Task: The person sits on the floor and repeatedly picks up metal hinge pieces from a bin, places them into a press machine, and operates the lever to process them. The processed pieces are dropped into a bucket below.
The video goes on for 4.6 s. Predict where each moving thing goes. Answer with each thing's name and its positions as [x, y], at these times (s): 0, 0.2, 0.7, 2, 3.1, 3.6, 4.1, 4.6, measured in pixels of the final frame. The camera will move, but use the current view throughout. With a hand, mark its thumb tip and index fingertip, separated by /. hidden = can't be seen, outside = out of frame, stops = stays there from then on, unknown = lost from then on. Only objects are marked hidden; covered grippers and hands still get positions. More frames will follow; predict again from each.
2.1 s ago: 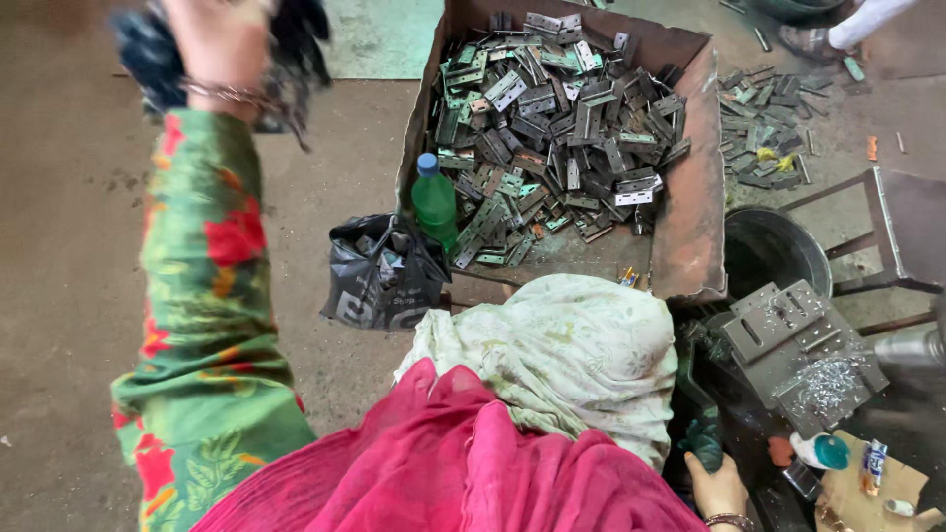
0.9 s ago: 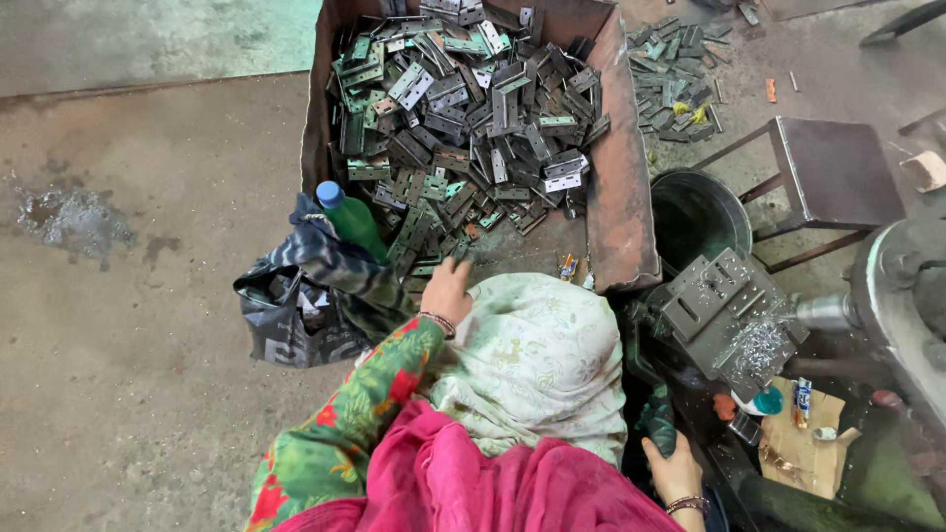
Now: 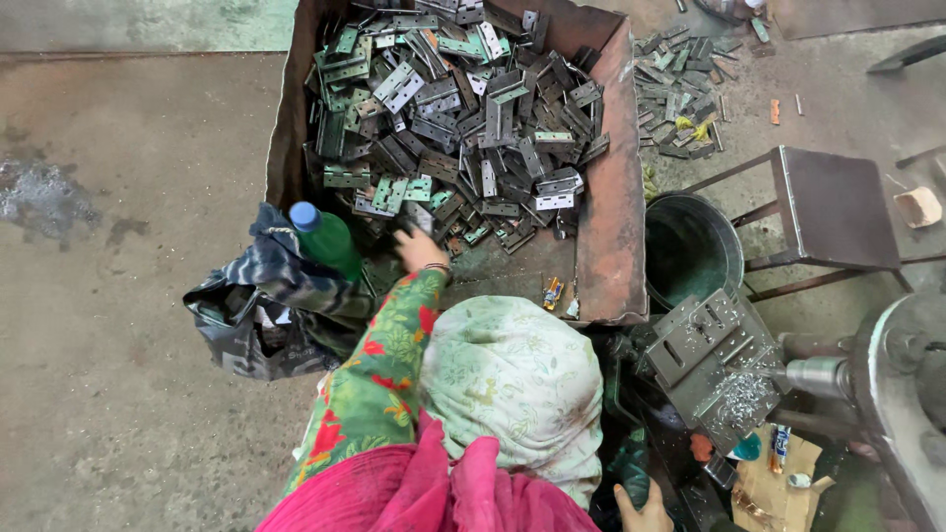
steel hinge: hidden hidden hidden hidden hidden [426, 238] [398, 255] [478, 289]
left hand: [443, 250]/[409, 226] [501, 249]/[487, 228] [391, 224]/[351, 216] [422, 249]/[394, 233] [396, 273]/[387, 252] [444, 273]/[438, 250] [399, 290]/[408, 256] [515, 252]/[520, 210]
right hand: [611, 478]/[643, 462] [608, 479]/[646, 464] [603, 485]/[640, 468] [608, 486]/[645, 472] [608, 486]/[640, 475] [609, 480]/[643, 469] [605, 492]/[638, 480] [612, 494]/[637, 488]

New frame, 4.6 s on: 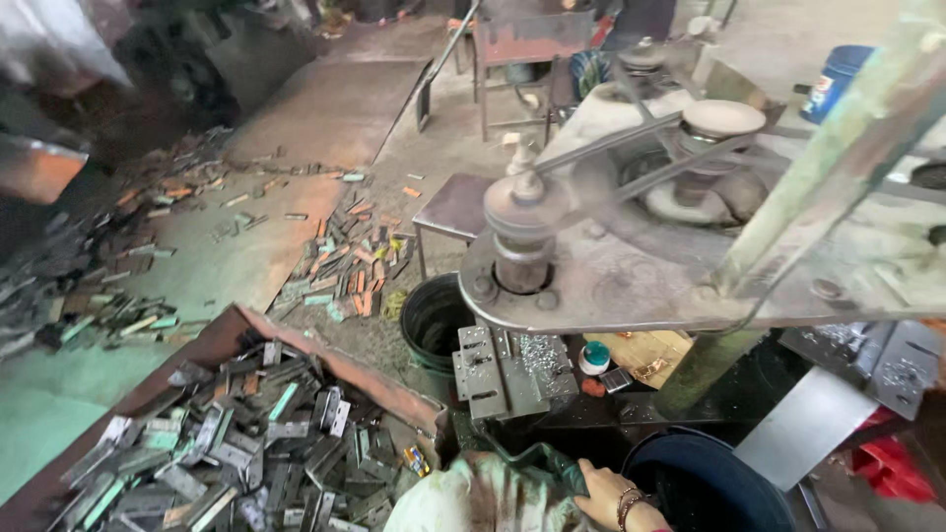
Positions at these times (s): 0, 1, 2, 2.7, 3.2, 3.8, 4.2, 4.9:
press lever with dark green grip: [569, 476] [554, 497] [562, 498] [565, 497] [569, 516] [573, 522] [561, 526] [557, 497]
steel hinge: outside [484, 404] [494, 382] [493, 376] [491, 377] [490, 372] [485, 368] [493, 422]
left hand: [329, 502]/[299, 478] [495, 415]/[478, 392] [500, 402]/[497, 401] [507, 408]/[500, 411] [500, 403]/[497, 404] [500, 401]/[495, 395] [498, 394]/[492, 389] [504, 449]/[498, 439]
right hand: [580, 500]/[586, 469] [564, 523]/[566, 477] [568, 521]/[573, 478] [571, 523]/[576, 484] [570, 530]/[574, 487] outside/[575, 493] outside/[564, 497] [561, 519]/[568, 480]

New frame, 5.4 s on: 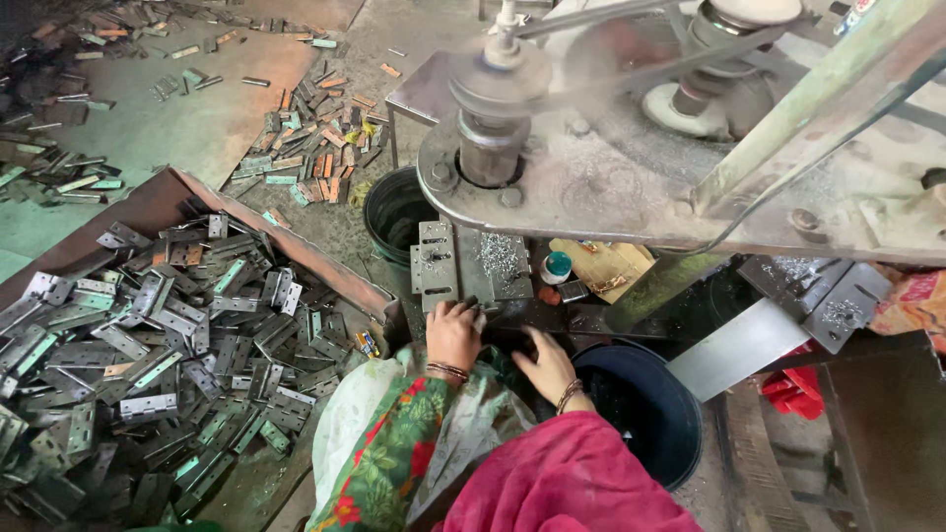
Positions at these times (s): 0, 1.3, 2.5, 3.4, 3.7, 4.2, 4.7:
press lever with dark green grip: [514, 343] [516, 393] [520, 403] [524, 401] [523, 399] [528, 372] [523, 377]
steel hinge: [473, 307] [470, 271] [471, 272] [464, 253] [470, 243] hidden hidden
left hand: [480, 321]/[475, 313] [477, 299]/[468, 297] [476, 296]/[473, 288] [472, 282]/[468, 279] [476, 275]/[473, 268] [334, 342]/[318, 325] [299, 398]/[294, 382]
right hand: [516, 355]/[525, 328] [520, 419]/[527, 380] [517, 419]/[526, 380] [519, 415]/[528, 384] [519, 417]/[528, 382] [532, 375]/[532, 358] [526, 395]/[532, 357]

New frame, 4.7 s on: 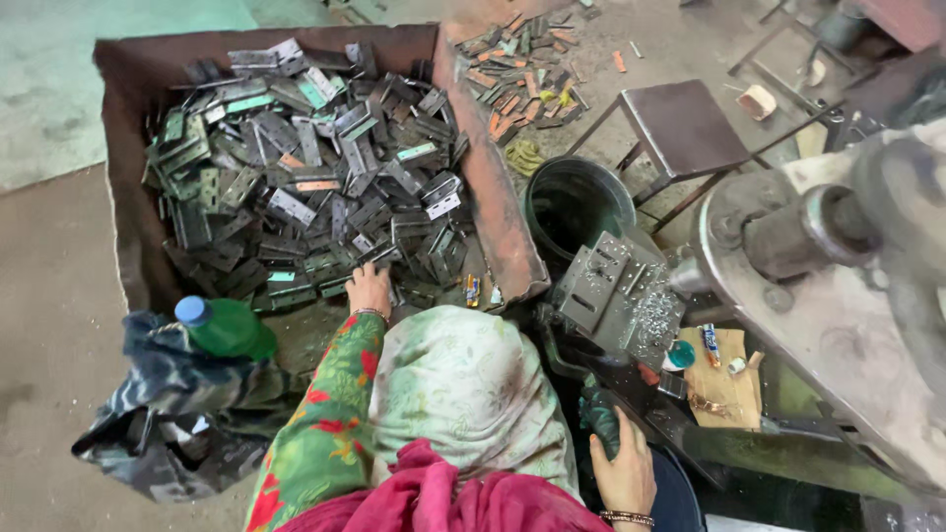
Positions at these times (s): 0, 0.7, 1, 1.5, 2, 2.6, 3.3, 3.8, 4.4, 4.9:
press lever with dark green grip: [600, 418] [597, 420] [595, 417] [575, 428] [573, 429] [563, 431] [586, 421] [613, 401] [595, 404] [567, 426]
steel hinge: [378, 262] [610, 306] [605, 304] [607, 285] [613, 271] [616, 262] [593, 317] [607, 347] [612, 327] [610, 299]
left hand: [380, 288]/[383, 271] [594, 335]/[607, 328] [592, 337]/[600, 320] [600, 315]/[593, 310] [600, 301]/[597, 294] [606, 284]/[602, 280] [589, 344]/[583, 335] [602, 352]/[605, 339] [595, 343]/[590, 327] [595, 320]/[592, 312]
right hand: [594, 435]/[620, 406] [585, 432]/[611, 400] [585, 430]/[612, 397] [565, 439]/[589, 420] [567, 441]/[589, 422] [557, 439]/[581, 420] [577, 432]/[601, 416] [607, 407]/[627, 390] [601, 372]/[614, 346] [559, 439]/[584, 417]

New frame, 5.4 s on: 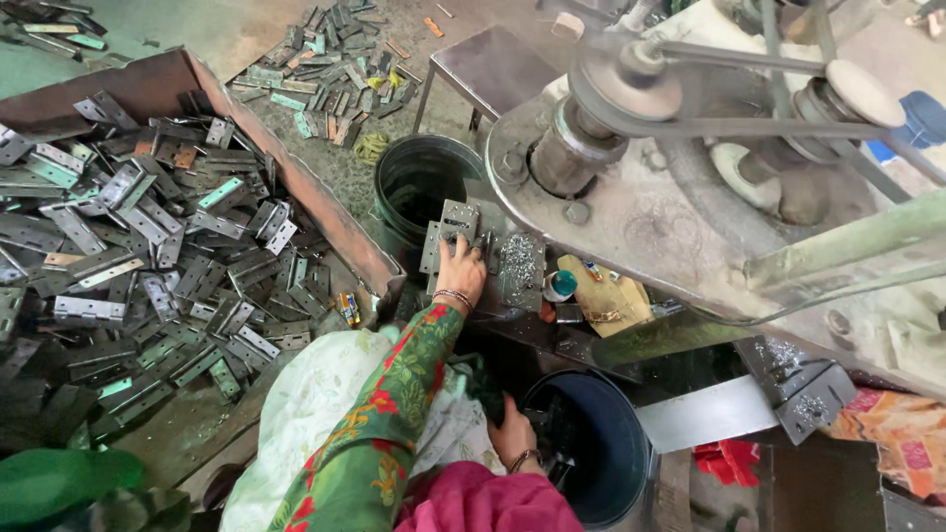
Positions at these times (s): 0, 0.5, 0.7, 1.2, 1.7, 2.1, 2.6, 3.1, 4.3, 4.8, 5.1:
press lever with dark green grip: [491, 402] [497, 393] [483, 400] [484, 393] [503, 373] [508, 367] [495, 372] [501, 378] [499, 381] [498, 373] [495, 386]
steel hinge: [485, 247] [480, 245] [481, 246] [480, 222] [418, 215] hidden hidden hidden hidden hidden hidden
steel hinge: hidden hidden hidden hidden hidden hidden [251, 236] [450, 232] [485, 267] [478, 255] [479, 248]
left hand: [479, 265]/[476, 260] [476, 278]/[471, 270] [475, 282]/[472, 271] [474, 257]/[471, 250] [427, 231]/[423, 218] [259, 311]/[245, 290] [257, 278]/[255, 240] [467, 254]/[457, 226] [481, 297]/[484, 283] [478, 293]/[475, 286] [478, 287]/[476, 277]
right hand: [490, 411]/[508, 381] [490, 405]/[508, 376] [481, 412]/[497, 380] [481, 400]/[496, 371] [502, 392]/[516, 367] [509, 391]/[524, 366] [497, 394]/[512, 371] [494, 393]/[509, 369] [492, 395]/[512, 369] [492, 390]/[509, 360] [490, 404]/[508, 370]

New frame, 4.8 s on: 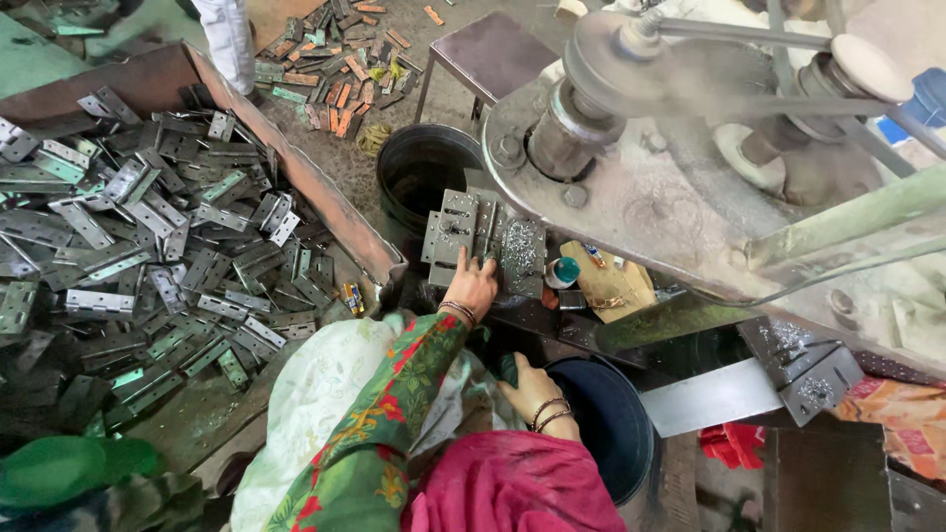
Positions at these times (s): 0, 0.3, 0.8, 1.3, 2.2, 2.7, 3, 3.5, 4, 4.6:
press lever with dark green grip: [507, 369] [504, 383] [501, 392] [491, 378] [506, 377] [491, 381] [502, 376] [490, 381] [486, 383] [501, 380]
steel hinge: [486, 251] [487, 244] [486, 243] [482, 234] [481, 235] [483, 217] [479, 221] [481, 222] [484, 213] [470, 285]
left hand: [487, 290]/[483, 282] [487, 283]/[484, 274] [487, 279]/[486, 270] [487, 280]/[485, 272] [484, 274]/[479, 267] [485, 267]/[480, 260] [482, 272]/[474, 268] [479, 273]/[476, 265] [480, 250]/[475, 244] [470, 317]/[467, 308]
right hand: [502, 386]/[518, 356] [500, 400]/[517, 366] [498, 404]/[512, 368] [489, 400]/[506, 365] [500, 394]/[518, 361] [488, 402]/[507, 369] [497, 394]/[513, 362] [484, 398]/[500, 365] [481, 396]/[499, 364] [494, 395]/[511, 366]

